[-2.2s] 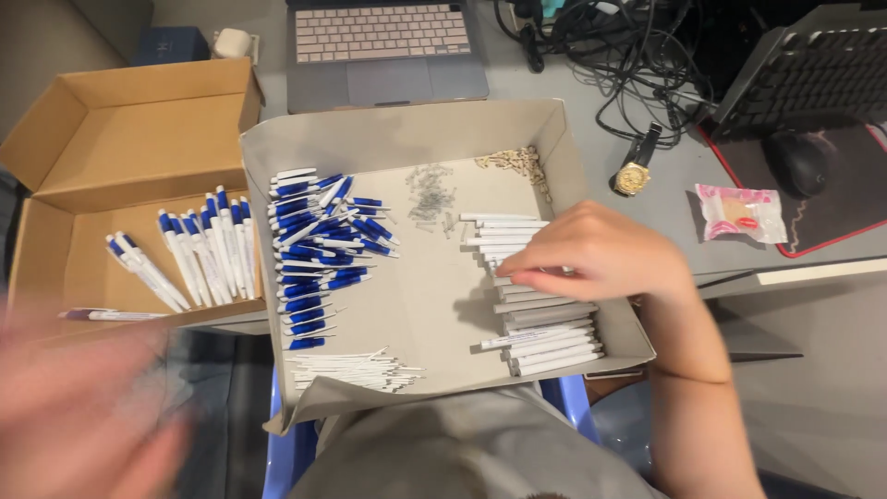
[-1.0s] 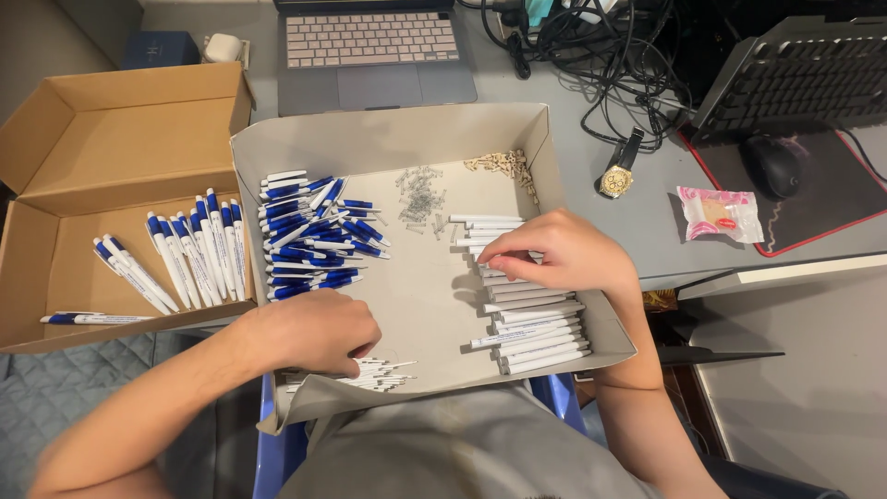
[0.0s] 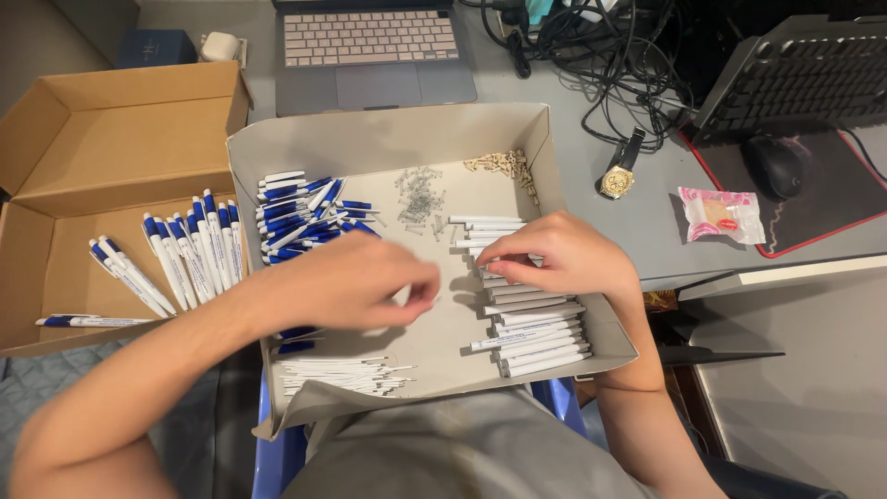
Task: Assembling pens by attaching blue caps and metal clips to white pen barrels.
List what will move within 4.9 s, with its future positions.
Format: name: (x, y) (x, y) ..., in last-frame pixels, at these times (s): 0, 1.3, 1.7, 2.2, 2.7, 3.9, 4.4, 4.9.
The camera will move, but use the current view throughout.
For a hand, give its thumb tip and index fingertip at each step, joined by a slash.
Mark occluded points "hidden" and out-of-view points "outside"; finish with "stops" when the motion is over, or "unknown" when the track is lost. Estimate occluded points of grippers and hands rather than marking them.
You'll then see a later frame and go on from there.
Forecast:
thin white ink refill: (442, 295) (483, 255) stops
left hand: (421, 307)/(417, 305) (401, 216)/(414, 193) (397, 217)/(414, 199) (404, 208)/(418, 196) (437, 238)/(440, 224) (431, 225)/(439, 223) stops
right hand: (493, 261)/(483, 267) (498, 261)/(503, 270) stops

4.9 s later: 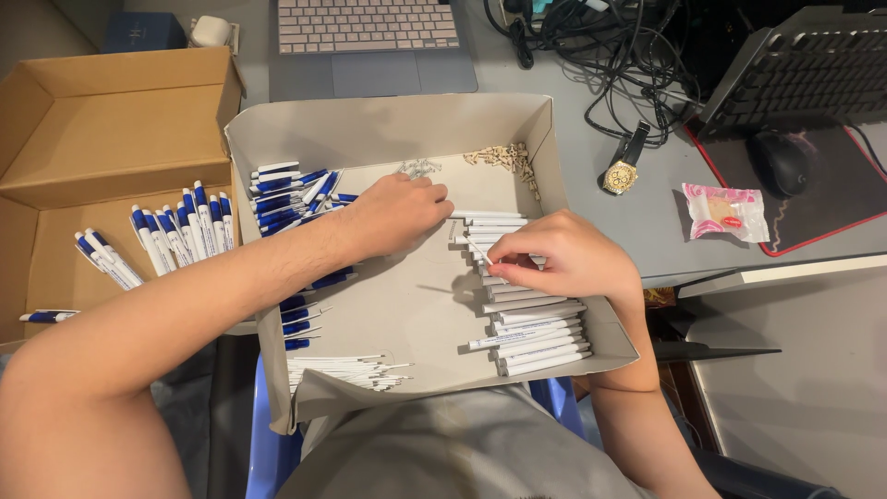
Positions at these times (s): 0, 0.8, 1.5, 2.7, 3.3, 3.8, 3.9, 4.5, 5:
left hand: (428, 219)/(435, 216) (429, 219)/(431, 216) (426, 215)/(438, 211) (422, 202)/(425, 199) (423, 194)/(426, 193) (409, 183)/(411, 183) (406, 184)/(411, 177) (389, 333)/(386, 316) (364, 360)/(368, 358)

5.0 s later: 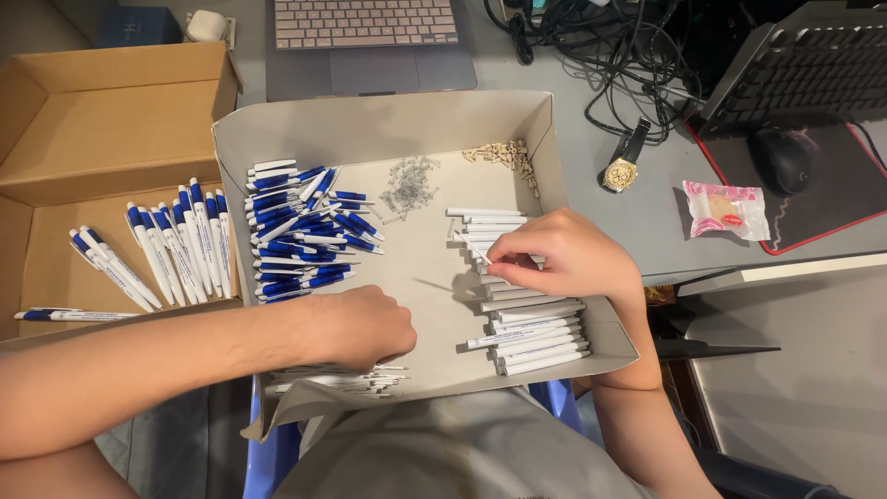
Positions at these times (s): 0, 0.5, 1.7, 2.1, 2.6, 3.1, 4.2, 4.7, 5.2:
thin white ink refill: (484, 258) (485, 257) (484, 257) (484, 258) (484, 257) (483, 257) (467, 264) (466, 256) (464, 256)
left hand: (362, 359)/(366, 357) (359, 353)/(366, 357) (370, 366)/(373, 366) (382, 376)/(383, 367) (388, 381)/(384, 375) (387, 371)/(377, 369) (405, 243)/(439, 250) (418, 257)/(441, 252) (412, 258)/(434, 248)
right hand: (498, 261)/(503, 271) (498, 261)/(505, 272) (498, 262)/(504, 272) (497, 261)/(503, 270) (496, 261)/(502, 270) (496, 261)/(503, 271) (483, 268)/(491, 275) (489, 255)/(467, 253) (493, 256)/(466, 252)

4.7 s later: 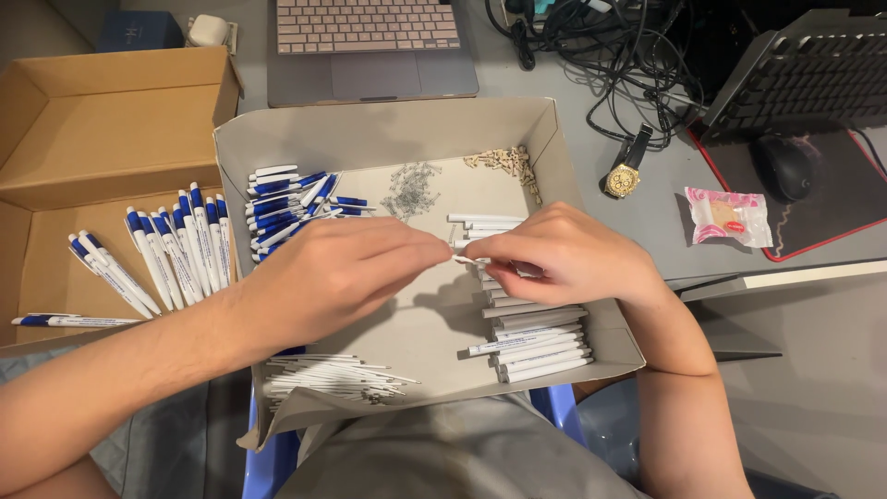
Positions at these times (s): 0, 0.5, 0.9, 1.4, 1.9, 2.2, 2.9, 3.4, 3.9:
thin white ink refill: (470, 261) (468, 261) (470, 264) (466, 258) (466, 260) (466, 258) (464, 259) (469, 272) (456, 294)
left hand: (423, 262)/(446, 258) (417, 264)/(440, 253) (418, 266)/(442, 256) (408, 258)/(434, 254) (410, 254)/(436, 253) (407, 255)/(436, 252) (408, 260)/(437, 254) (441, 293)/(463, 273) (449, 297)/(458, 301)
right hand: (494, 260)/(471, 258) (497, 261)/(470, 257) (491, 264)/(467, 256) (492, 263)/(468, 254) (492, 264)/(468, 256) (493, 262)/(468, 255) (491, 264)/(467, 255) (478, 274)/(467, 266) (466, 292)/(473, 282)

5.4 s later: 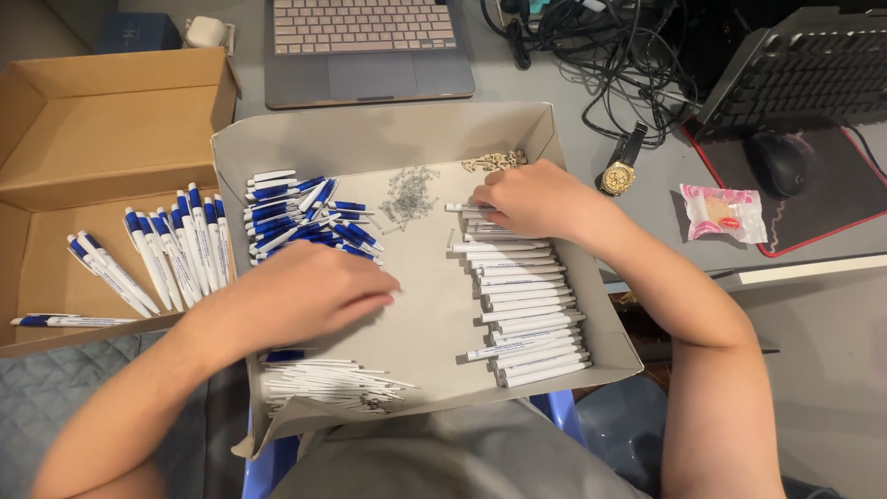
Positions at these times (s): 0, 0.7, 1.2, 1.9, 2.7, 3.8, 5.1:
thin white ink refill: (399, 290) (379, 289) (382, 290) (380, 285) (396, 260) (408, 269) hidden
white pen barrel: (477, 208) (478, 207) (477, 206) (477, 204) (439, 271) (438, 283) (434, 291)
left hand: (384, 302)/(385, 306) (370, 289)/(380, 293) (375, 291)/(384, 295) (373, 284)/(383, 289) (377, 263)/(392, 259) (392, 273)/(406, 271) (403, 275)/(395, 282)
right hand: (490, 215)/(484, 205) (494, 205)/(486, 201) (494, 204)/(487, 201) (496, 202)/(489, 196) (456, 254)/(448, 253) (454, 271)/(432, 262) (478, 143)/(485, 147)

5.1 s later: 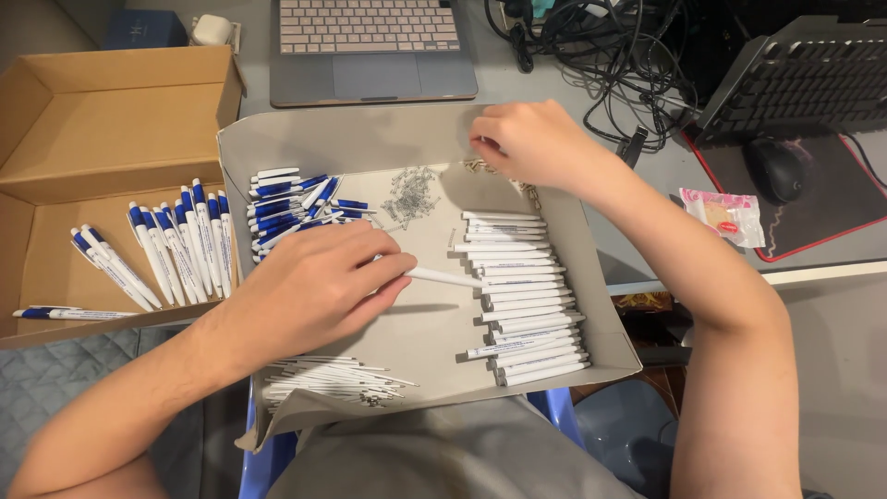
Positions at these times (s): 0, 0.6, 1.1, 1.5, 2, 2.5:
white pen barrel: (443, 277) (438, 278) (427, 287) (428, 297) stops
left hand: (406, 272)/(398, 278) (414, 273)/(407, 276) (421, 282)/(406, 287) (423, 289)/(407, 291) stops
right hand: (481, 145)/(487, 148) (477, 167)/(471, 159) (476, 160)/(466, 155) (475, 160)/(459, 159) (468, 178)/(472, 171) (495, 185)/(503, 187)

